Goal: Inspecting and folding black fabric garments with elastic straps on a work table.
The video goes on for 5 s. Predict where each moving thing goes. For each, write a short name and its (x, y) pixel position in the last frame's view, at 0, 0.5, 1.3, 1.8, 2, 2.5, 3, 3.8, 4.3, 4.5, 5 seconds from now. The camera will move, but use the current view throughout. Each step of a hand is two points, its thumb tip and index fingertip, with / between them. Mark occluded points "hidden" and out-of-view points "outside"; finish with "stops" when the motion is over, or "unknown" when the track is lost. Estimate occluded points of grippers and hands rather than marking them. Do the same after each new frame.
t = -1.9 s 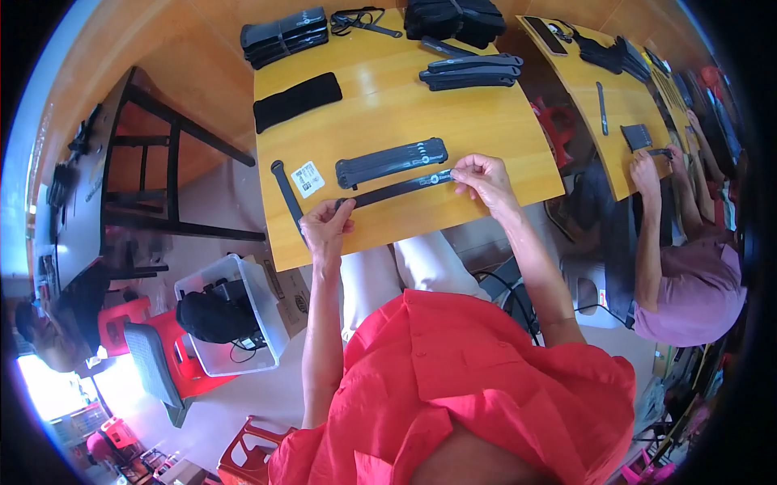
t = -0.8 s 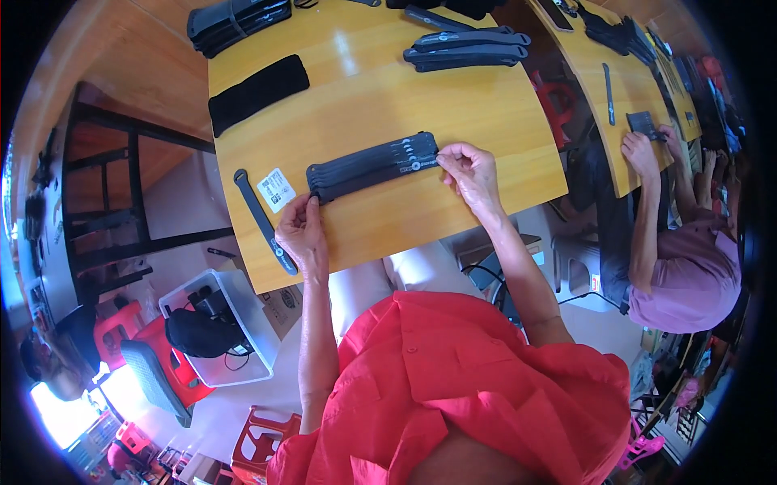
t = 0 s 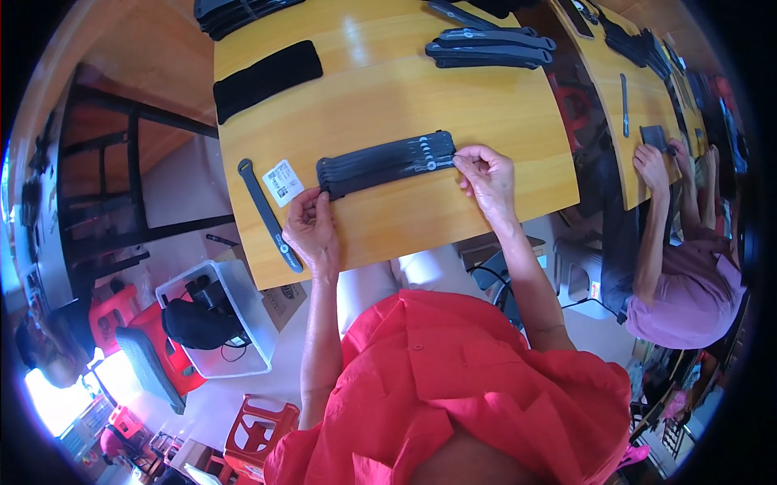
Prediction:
right hand: (455, 157)/(457, 156) (454, 159)/(453, 156) (456, 158)/(460, 155) (460, 157)/(464, 155) (460, 156)/(460, 154) (451, 165)/(455, 155) (449, 163)/(457, 154) (447, 165)/(454, 163) (428, 195)/(435, 196) (414, 198)/(421, 198) (378, 203)/(381, 202)

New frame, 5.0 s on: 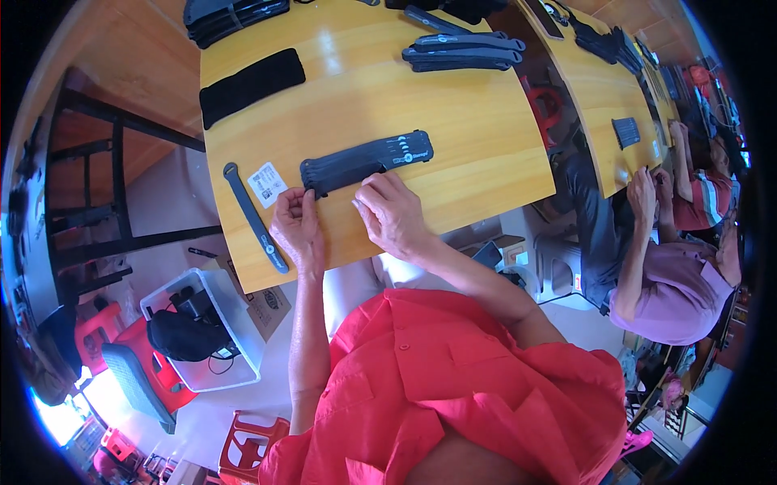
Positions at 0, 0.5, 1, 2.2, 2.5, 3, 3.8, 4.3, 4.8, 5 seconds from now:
black hook-and-loop strap with white logo: (359, 177) (356, 178) (317, 197) (372, 197) (371, 195) (375, 180) (372, 174) stops
left hand: (308, 192)/(305, 194) (309, 190)/(305, 191) (315, 188)/(307, 186) (305, 209)/(305, 209) (306, 209)/(305, 201) (312, 196)/(310, 195) (308, 192)/(307, 192) stops
right hand: (361, 201)/(364, 199) (333, 219)/(338, 219) (269, 263)/(268, 258) (438, 182)/(441, 187) (433, 183)/(435, 185) (437, 166)/(439, 164) (434, 158)/(435, 157) stops

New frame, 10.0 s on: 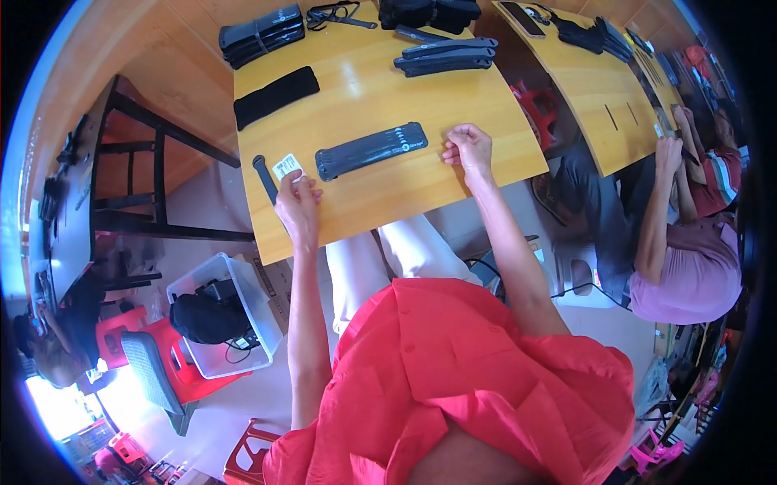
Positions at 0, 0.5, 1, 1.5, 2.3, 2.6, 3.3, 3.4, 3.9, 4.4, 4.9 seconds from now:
black hook-and-loop strap with white logo: (271, 194) (271, 194) (271, 194) (271, 194) (275, 200) (283, 224) (287, 229) (283, 229) (275, 229) (275, 232) (280, 221)
left hand: (310, 179)/(303, 172) (386, 198)/(348, 161) (386, 197)/(341, 160) (389, 189)/(347, 151) (284, 274)/(293, 268) (302, 261)/(312, 253) (300, 246)/(313, 231) (302, 248)/(314, 229) (315, 255)/(311, 228) (320, 252)/(313, 227) (325, 245)/(316, 224)
right hand: (448, 132)/(448, 135) (379, 184)/(387, 143) (381, 182)/(381, 142) (363, 175)/(364, 135) (303, 246)/(291, 233) (325, 253)/(312, 246) (338, 255)/(330, 245) (341, 261)/(330, 252) (345, 262)/(333, 256) (346, 262)/(333, 255) (350, 250)/(337, 246)

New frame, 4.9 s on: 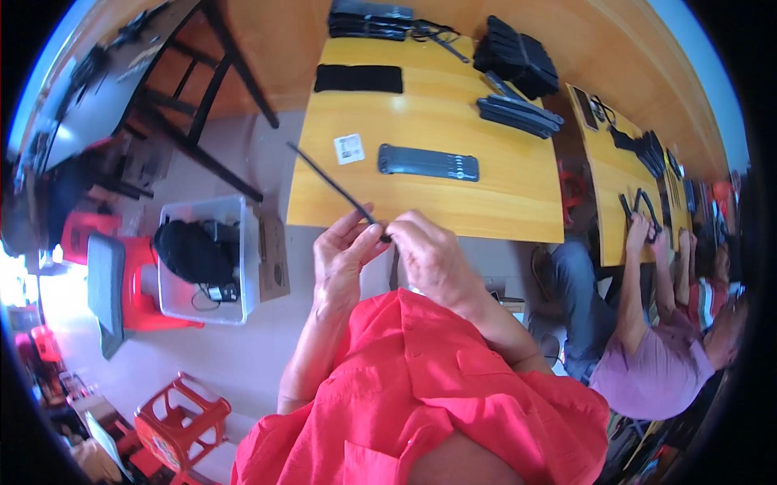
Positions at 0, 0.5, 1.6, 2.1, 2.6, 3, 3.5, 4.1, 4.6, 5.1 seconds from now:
black hook-and-loop strap with white logo: (338, 188) (311, 198) (353, 215) (336, 210) (334, 205) (356, 216) (376, 202) (388, 262) (271, 216) (311, 180)
black hook-and-loop strap with white logo: hidden hidden hidden hidden hidden (371, 230) (376, 239) (413, 255) (555, 193) (536, 185)
left hand: (373, 227)/(366, 206) (346, 236)/(343, 217) (360, 261)/(353, 280) (359, 238)/(359, 264) (368, 239)/(361, 260) (356, 230)/(359, 260) (361, 241)/(360, 252) (371, 252)/(369, 282) (205, 244)/(208, 268) (300, 214)/(309, 219)
right hand: (398, 239)/(390, 230) (371, 252)/(369, 244) (375, 254)/(374, 262) (369, 249)/(371, 230) (388, 225)/(385, 225) (383, 226)/(383, 226) (380, 230)/(383, 237) (405, 237)/(401, 206) (596, 185)/(594, 183) (570, 214)/(564, 195)

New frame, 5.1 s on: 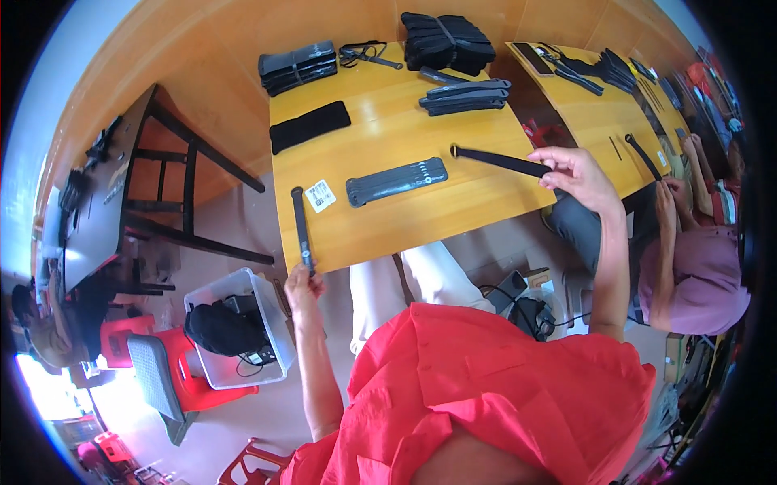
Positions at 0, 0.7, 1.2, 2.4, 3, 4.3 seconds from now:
black hook-and-loop strap with white logo: (501, 161) (437, 255) (431, 273) (404, 203) stops
left hand: (301, 264)/(311, 265) (411, 260)/(397, 228) (421, 275)/(421, 276) (351, 217)/(354, 213) stops
right hand: (546, 175)/(534, 159) (461, 250)/(457, 243) (454, 270)/(445, 258) (454, 189)/(454, 190) (449, 181)/(449, 183) (450, 182)/(450, 185)

